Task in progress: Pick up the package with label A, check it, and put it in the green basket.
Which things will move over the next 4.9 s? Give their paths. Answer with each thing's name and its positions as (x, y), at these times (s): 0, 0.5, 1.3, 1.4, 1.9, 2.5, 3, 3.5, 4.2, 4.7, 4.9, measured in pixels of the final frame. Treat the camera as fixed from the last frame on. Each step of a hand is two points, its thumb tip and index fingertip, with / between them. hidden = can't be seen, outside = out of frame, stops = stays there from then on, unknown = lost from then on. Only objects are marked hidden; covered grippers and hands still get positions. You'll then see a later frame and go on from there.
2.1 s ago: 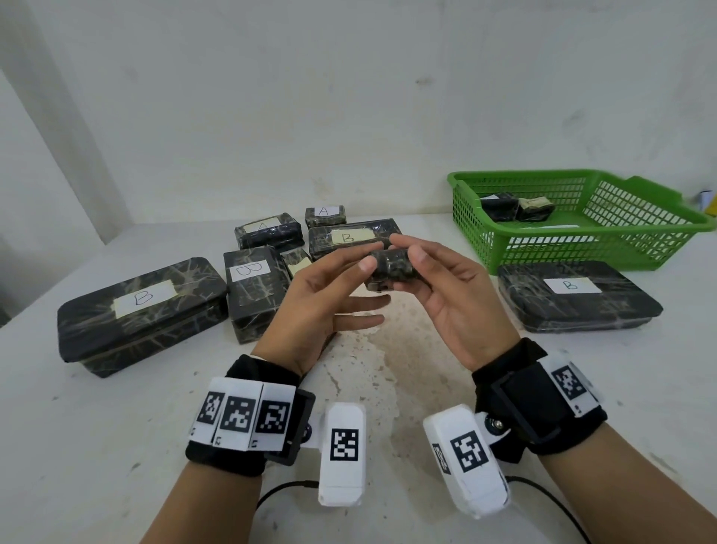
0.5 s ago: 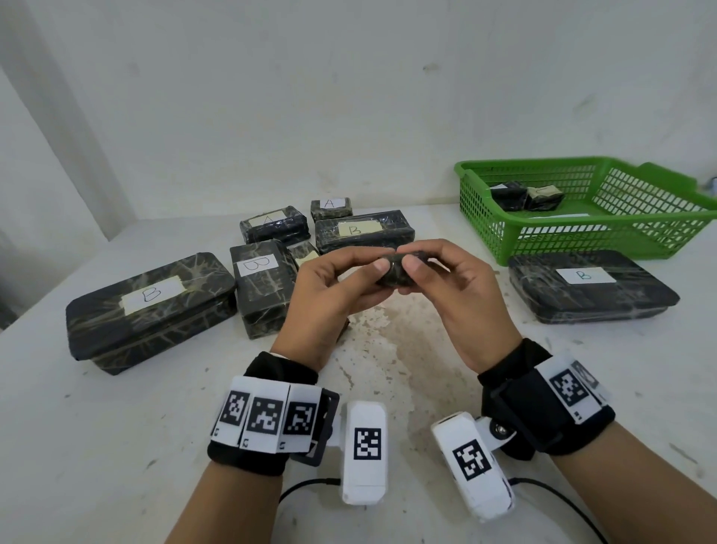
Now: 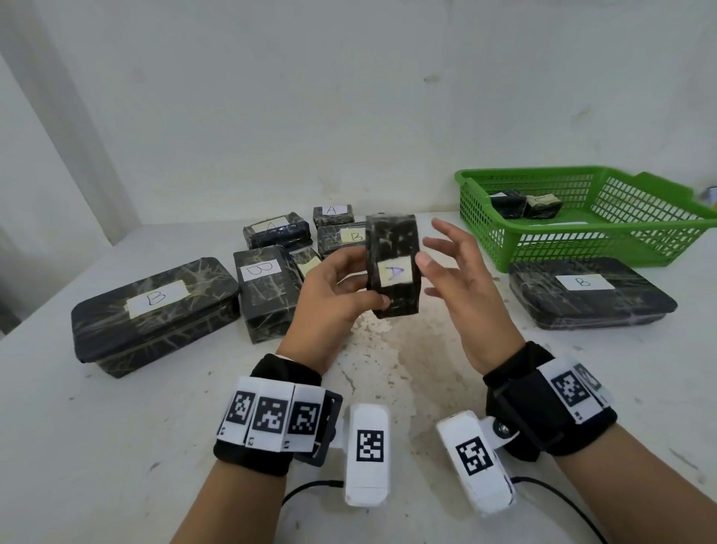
small dark wrapped package labelled A: (393, 266) (399, 258) (403, 272) (405, 272) (399, 279) (405, 271) (383, 252) (446, 226) (544, 163) (505, 224) (500, 227)
left hand: (386, 302)/(381, 254) (388, 258)/(393, 240) (389, 272)/(390, 256) (391, 274)/(394, 259) (385, 274)/(389, 277) (411, 281)/(399, 271) (341, 247)/(345, 248) (404, 235)/(409, 224) (492, 188)/(471, 180) (494, 212)/(481, 187) (494, 214)/(480, 188)
right hand: (422, 255)/(431, 218) (408, 270)/(414, 244) (414, 266)/(406, 249) (417, 265)/(408, 250) (411, 266)/(404, 259) (415, 264)/(410, 256) (441, 250)/(436, 244) (509, 204)/(501, 197) (576, 153)/(583, 149) (535, 211)/(535, 208) (521, 210)/(534, 214)

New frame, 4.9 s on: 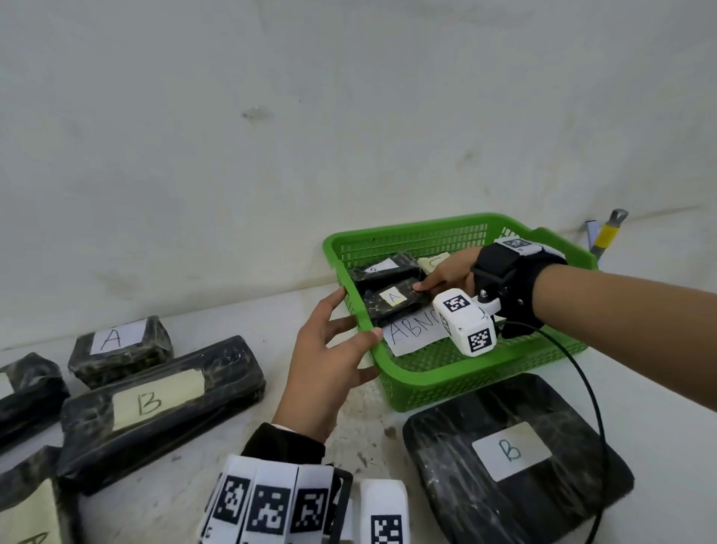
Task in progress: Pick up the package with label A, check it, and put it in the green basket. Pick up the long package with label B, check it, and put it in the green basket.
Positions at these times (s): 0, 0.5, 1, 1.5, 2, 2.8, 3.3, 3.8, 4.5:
long dark wrapped package with yellow B label: (162, 409) (162, 409) (162, 409) (166, 406) (148, 428) outside outside outside outside
left hand: (376, 331)/(354, 284) (376, 329)/(352, 283) (246, 375)/(253, 368) outside outside outside outside outside outside
right hand: (415, 285)/(432, 293) (416, 284)/(424, 292) (355, 274)/(357, 284) (197, 370)/(254, 373) (256, 408)/(269, 410) outside outside outside outside

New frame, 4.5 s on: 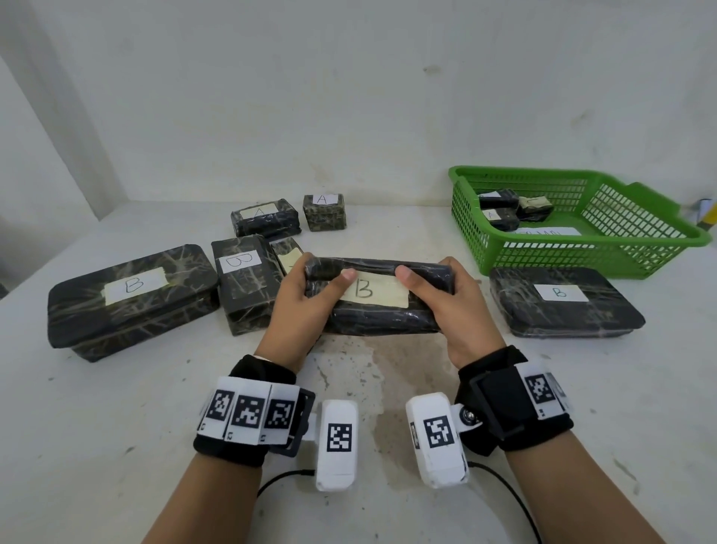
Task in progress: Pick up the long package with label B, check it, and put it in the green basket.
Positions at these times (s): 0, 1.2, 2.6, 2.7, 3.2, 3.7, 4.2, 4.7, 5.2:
long dark wrapped package with yellow B label: (378, 296) (363, 260) (363, 260) (365, 258) (370, 260) (371, 266) (372, 270) (367, 265) (376, 256)
left hand: (358, 262)/(335, 252) (332, 265)/(316, 234) (319, 249)/(312, 233) (312, 245)/(314, 231) (310, 240)/(320, 231) (337, 241)/(315, 231) (353, 273)/(327, 241) (360, 281)/(330, 253) (338, 239)/(335, 238)
right hand: (400, 268)/(431, 281) (416, 263)/(413, 246) (415, 258)/(405, 250) (427, 250)/(407, 248) (432, 248)/(411, 245) (420, 249)/(407, 250) (402, 267)/(404, 249) (421, 248)/(411, 238) (430, 249)/(423, 249)

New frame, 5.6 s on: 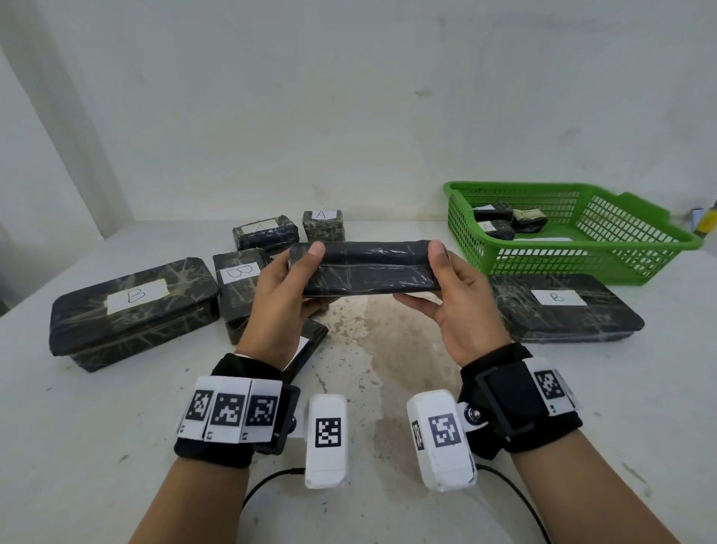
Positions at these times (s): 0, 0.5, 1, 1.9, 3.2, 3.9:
left hand: (323, 244)/(334, 248) (335, 252)/(338, 257) (343, 265)/(335, 260) (340, 258)/(333, 256) (315, 238)/(334, 248) (302, 234)/(321, 239)
right hand: (434, 245)/(407, 252) (417, 250)/(401, 255) (403, 252)/(398, 254) (375, 279)/(393, 259) (439, 237)/(399, 249) (458, 229)/(418, 230)

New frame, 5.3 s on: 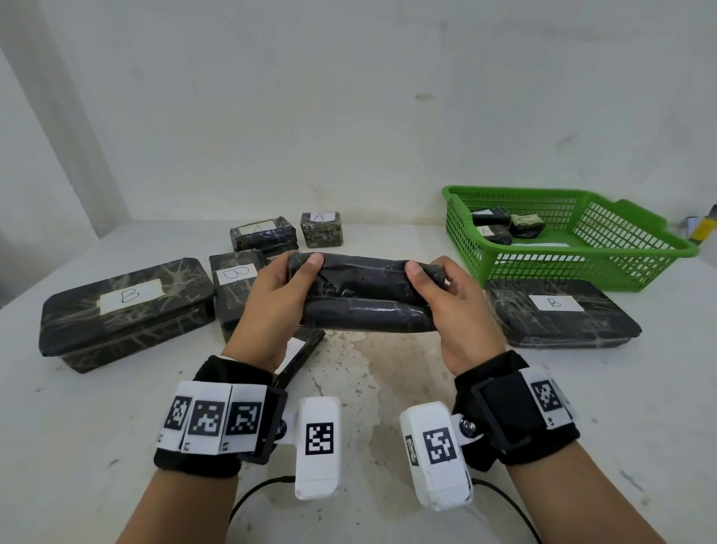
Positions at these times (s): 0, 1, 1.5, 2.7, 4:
long dark wrapped package with yellow B label: (366, 293) (371, 296) (381, 279) (373, 256) (369, 252)
left hand: (318, 249)/(330, 259) (337, 263)/(343, 264) (350, 271)/(322, 242) (348, 273)/(330, 250) (327, 260)/(326, 245)
right hand: (409, 264)/(429, 285) (391, 268)/(421, 283) (410, 258)/(434, 267) (397, 265)/(409, 256) (433, 247)/(418, 256)

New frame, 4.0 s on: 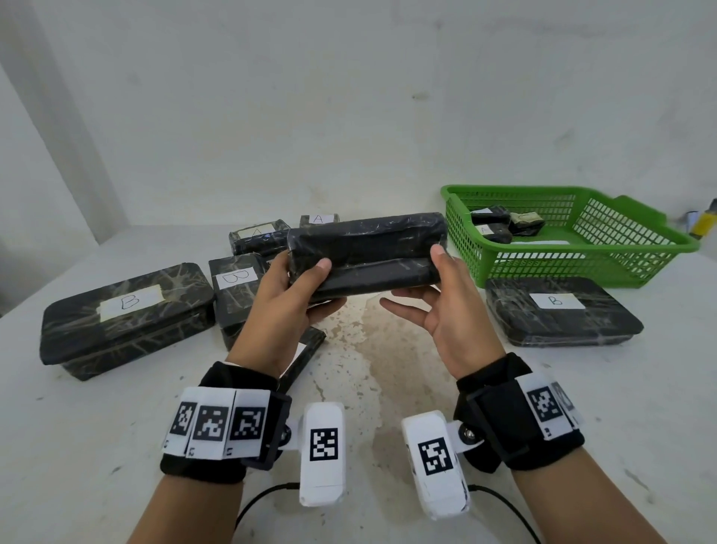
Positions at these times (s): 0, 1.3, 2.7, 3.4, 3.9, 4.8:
long dark wrapped package with yellow B label: (367, 255) (362, 277) (370, 286) (375, 280) (362, 270) (380, 266)
left hand: (325, 263)/(324, 248) (315, 239)/(300, 246) (339, 239)/(322, 245) (343, 240)/(325, 237) (306, 246)/(303, 241) (334, 242)/(336, 224)
right hand: (431, 248)/(416, 257) (433, 238)/(401, 250) (405, 256)/(407, 261) (407, 254)/(414, 255) (471, 241)/(430, 245) (409, 250)/(397, 240)

